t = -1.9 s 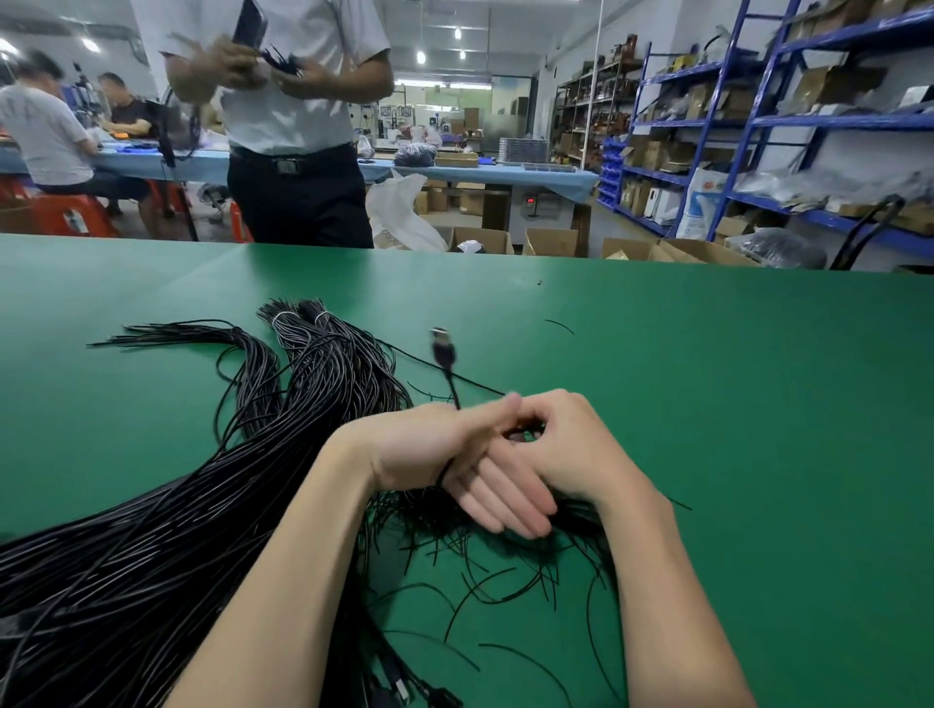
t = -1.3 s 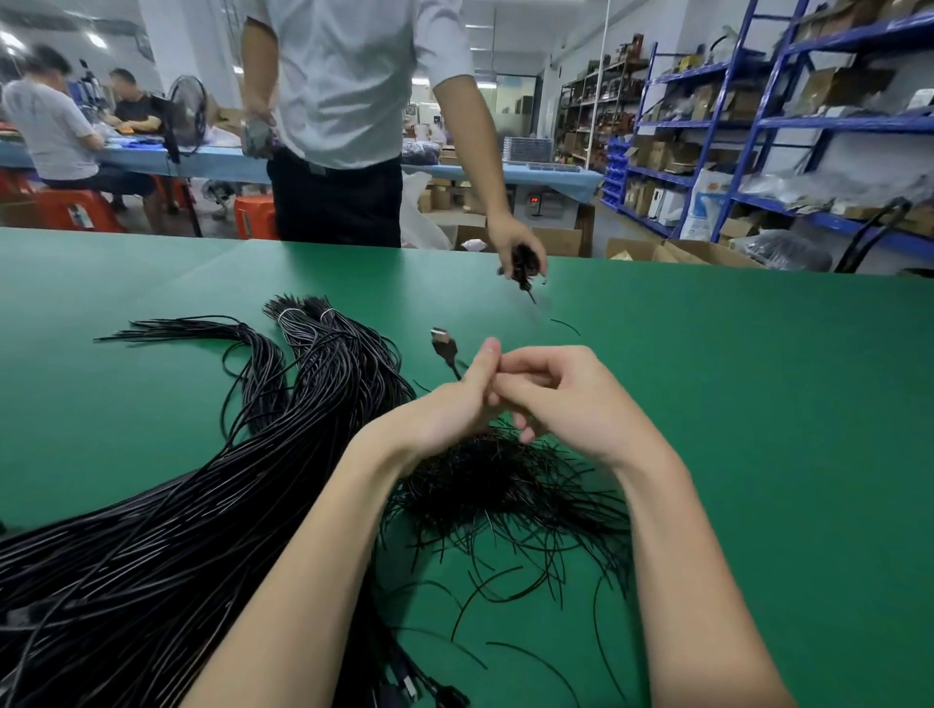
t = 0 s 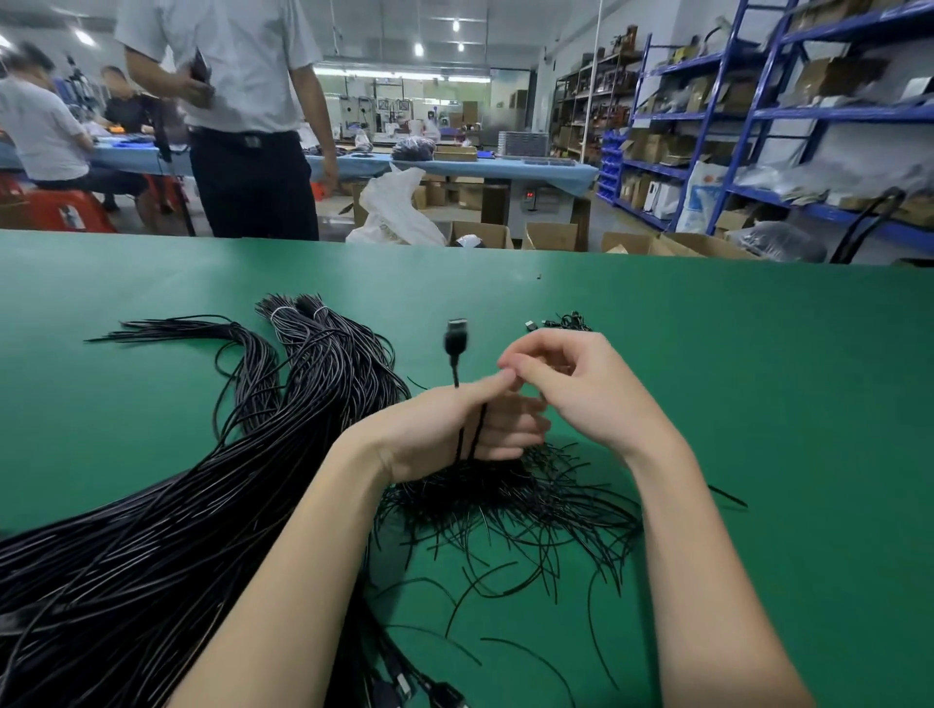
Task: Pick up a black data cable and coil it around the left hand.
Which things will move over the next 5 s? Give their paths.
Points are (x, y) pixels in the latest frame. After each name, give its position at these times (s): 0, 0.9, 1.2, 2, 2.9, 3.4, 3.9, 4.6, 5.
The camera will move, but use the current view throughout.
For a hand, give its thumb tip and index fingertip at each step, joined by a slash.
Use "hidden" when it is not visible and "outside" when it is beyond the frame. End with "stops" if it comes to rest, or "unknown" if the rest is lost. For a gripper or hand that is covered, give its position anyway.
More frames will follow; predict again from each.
black USB data cable: (468, 429) (470, 438) (469, 399) (473, 400) (503, 396) (503, 397) (534, 418) (528, 410) (530, 406)
left hand: (519, 374)/(551, 409) (534, 413)/(547, 462) (491, 351)/(519, 382) (509, 357)/(520, 388) (540, 414)/(522, 434) (525, 396)/(509, 425) (542, 397)/(532, 426) (525, 370)/(556, 376) (537, 386)/(563, 385)
right hand: (510, 359)/(500, 367) (527, 422)/(513, 431) (524, 368)/(507, 369) (490, 442)/(490, 435) (501, 360)/(513, 400) (520, 356)/(538, 403) (499, 367)/(512, 401) (515, 350)/(521, 375) (514, 355)/(519, 381)

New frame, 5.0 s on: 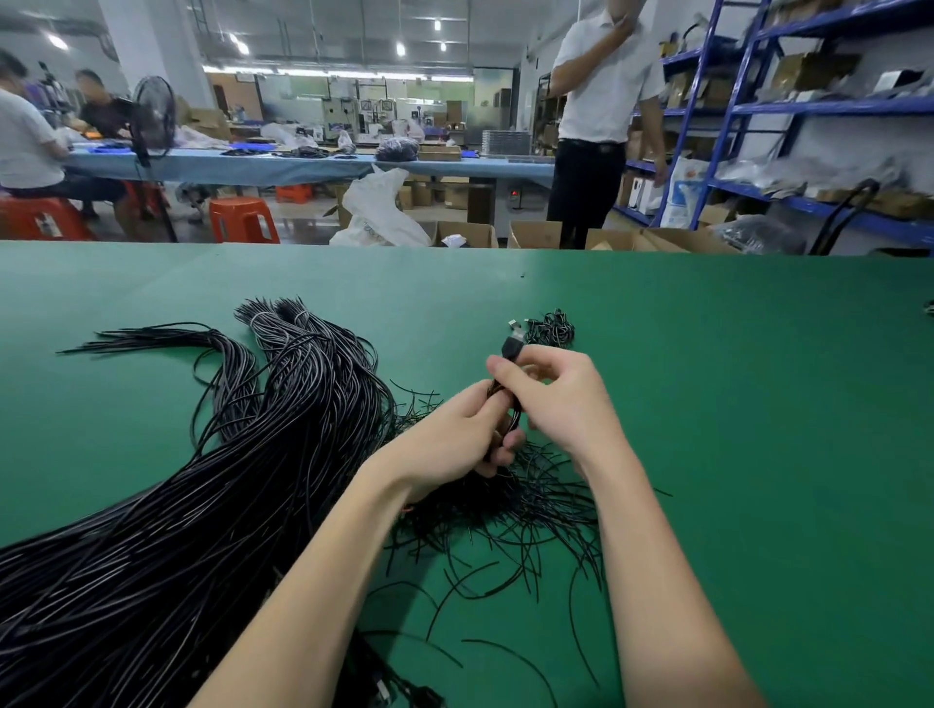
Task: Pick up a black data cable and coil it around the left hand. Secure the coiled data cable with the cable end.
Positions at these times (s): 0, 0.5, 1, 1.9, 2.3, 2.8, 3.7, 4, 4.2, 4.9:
black USB data cable: (508, 406) (459, 404) (468, 383) (495, 386) (501, 393) (487, 409) (458, 384) (472, 391) (481, 401) (494, 417)
left hand: (514, 385)/(541, 383) (468, 364)/(483, 383) (463, 358)/(488, 380) (500, 384)/(521, 409) (498, 401)/(502, 420) (501, 403)/(518, 411) (442, 386)/(470, 400) (467, 385)/(461, 389) (477, 392)/(464, 401) (491, 406)/(481, 419)
right hand: (491, 355)/(496, 380) (471, 373)/(482, 400) (477, 420)/(468, 444) (491, 359)/(508, 401) (488, 377)/(510, 412) (496, 366)/(493, 386) (518, 422)/(517, 433) (488, 379)/(488, 379) (484, 383)/(482, 380) (479, 399)/(486, 394)

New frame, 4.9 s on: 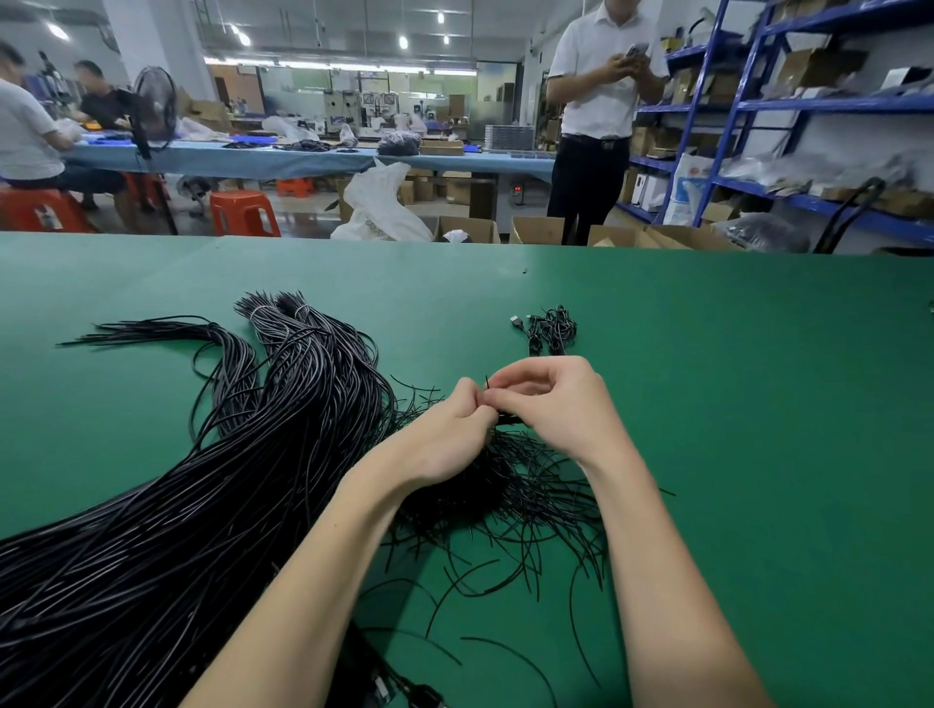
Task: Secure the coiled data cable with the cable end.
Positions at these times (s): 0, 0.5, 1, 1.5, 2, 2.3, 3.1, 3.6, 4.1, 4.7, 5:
black USB data cable: (496, 413) (489, 389) (491, 398) (512, 479) (491, 396) (471, 380) (502, 396) (488, 407) (491, 406) (494, 396) (481, 399)
thin black twist tie: (486, 385) (472, 380) (479, 384) (504, 468) (489, 380) (490, 374) (518, 393) (491, 410) (496, 412) (501, 402) (489, 404)
left hand: (494, 402)/(483, 415) (486, 387)/(473, 395) (495, 391)/(481, 398) (496, 491)/(495, 491) (481, 402)/(480, 399) (483, 383)/(487, 383) (508, 397)/(519, 398) (489, 412)/(501, 411) (498, 426)/(506, 418) (502, 415)/(504, 399) (490, 410)/(481, 395)
right hand: (481, 394)/(488, 389) (498, 380)/(519, 384) (496, 423)/(490, 413) (508, 478)/(500, 471) (500, 381)/(486, 375) (504, 377)/(494, 369) (513, 405)/(522, 393) (489, 420)/(493, 408) (493, 421)/(500, 408) (499, 401)/(500, 404) (479, 407)/(479, 412)

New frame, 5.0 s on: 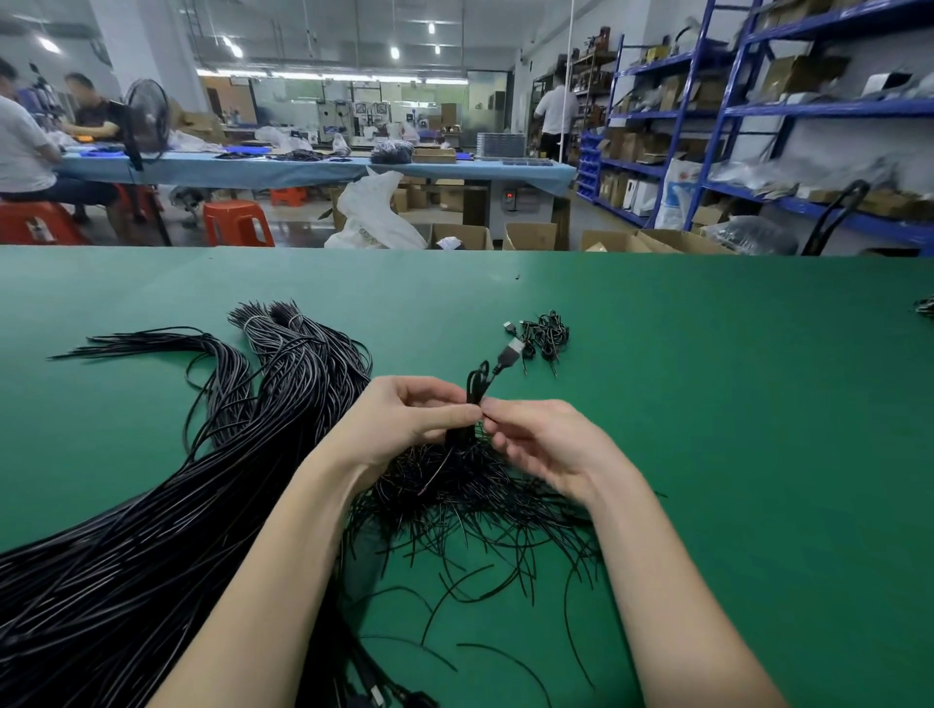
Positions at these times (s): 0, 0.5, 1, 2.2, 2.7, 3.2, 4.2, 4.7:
black USB data cable: (473, 406) (460, 396) (464, 418) (453, 400) (460, 380) (458, 378) (459, 387) (455, 390)
thin black twist tie: (480, 410) (467, 396) (470, 422) (469, 401) (466, 383) (466, 380) (465, 391) (461, 391)
left hand: (481, 416)/(472, 402) (466, 406)/(471, 401) (469, 425)/(474, 423) (465, 405)/(468, 407) (463, 395)/(478, 386) (464, 385)/(475, 380) (464, 399)/(471, 392) (457, 396)/(458, 395)
right hand: (471, 414)/(471, 419) (477, 394)/(465, 394) (472, 430)/(469, 417) (475, 409)/(473, 394) (468, 373)/(474, 386) (472, 386)/(470, 377) (476, 388)/(473, 398) (467, 397)/(462, 388)

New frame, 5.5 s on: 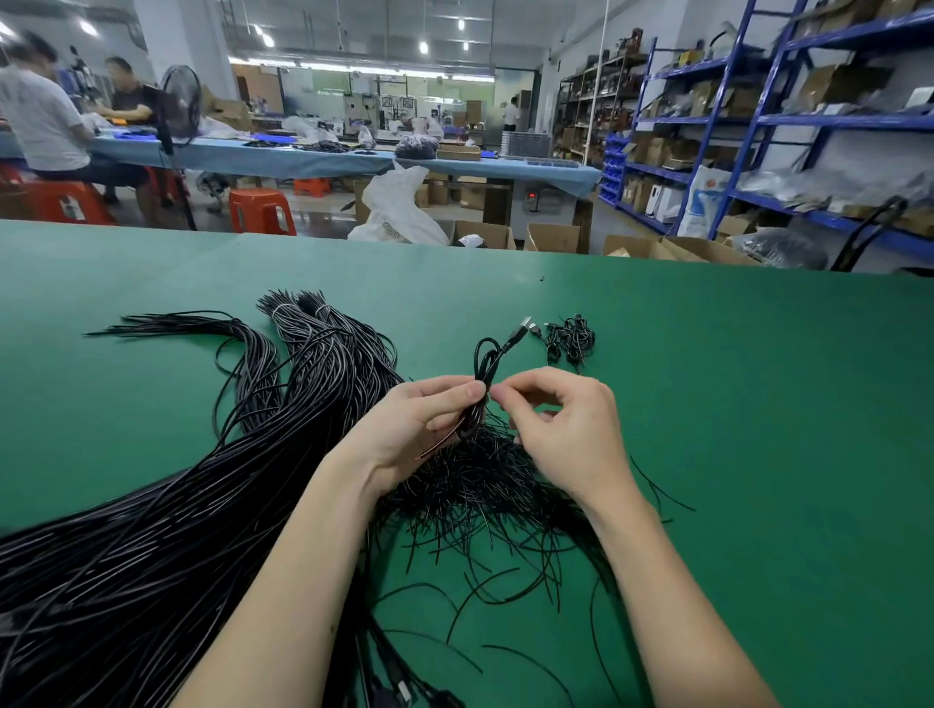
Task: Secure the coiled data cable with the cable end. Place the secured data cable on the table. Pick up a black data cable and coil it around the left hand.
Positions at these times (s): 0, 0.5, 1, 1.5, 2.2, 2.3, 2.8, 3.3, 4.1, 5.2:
black USB data cable: (483, 384) (510, 374) (499, 375) (504, 378) (530, 333) stops
left hand: (485, 392)/(493, 389) (492, 390)/(495, 382) (497, 389)/(480, 385) (486, 375)/(488, 375) (487, 423)/(492, 419) (487, 425)/(493, 422) (486, 429)/(490, 430) (486, 430)/(491, 431) (437, 389)/(434, 403) (421, 355)/(419, 361)
right hand: (496, 389)/(495, 401) (499, 391)/(497, 408) (492, 396)/(485, 387) (506, 409)/(512, 394) (538, 358)/(550, 338) (530, 362)/(548, 344) (516, 379)/(546, 354) (519, 375)/(547, 354) (495, 425)/(487, 419) (432, 417)/(427, 427)

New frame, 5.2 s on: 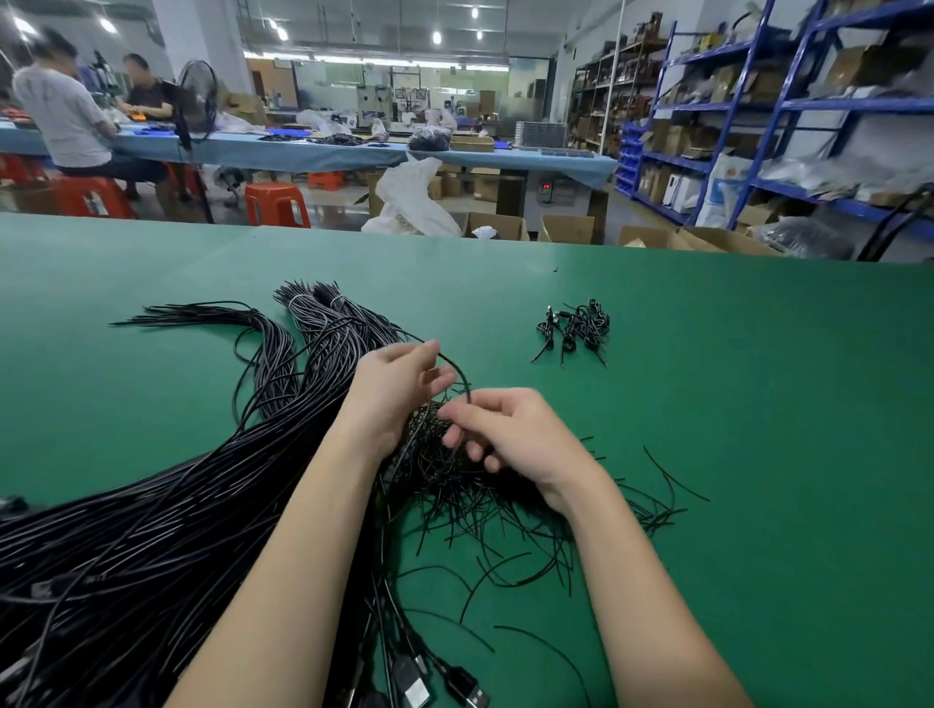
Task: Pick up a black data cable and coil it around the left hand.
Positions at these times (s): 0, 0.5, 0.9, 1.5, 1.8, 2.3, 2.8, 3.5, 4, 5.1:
black USB data cable: (461, 377) (551, 383) (486, 357) (441, 376) (428, 380) (495, 395) (462, 363) (473, 407) (462, 345) (464, 359)
left hand: (434, 344)/(432, 350) (555, 445)/(536, 349) (471, 319)/(519, 324) (391, 286)/(471, 268) (410, 271)/(503, 262) (516, 371)/(511, 447) (469, 291)/(525, 315) (531, 372)/(546, 468) (456, 292)/(490, 305) (500, 326)/(548, 367)
right hand: (445, 405)/(440, 414) (559, 376)/(548, 351) (498, 396)/(494, 395) (482, 407)/(461, 414) (463, 401)/(459, 446) (524, 324)/(525, 381) (489, 364)/(473, 374) (510, 404)/(505, 417) (472, 347)/(460, 335) (498, 342)/(480, 354)

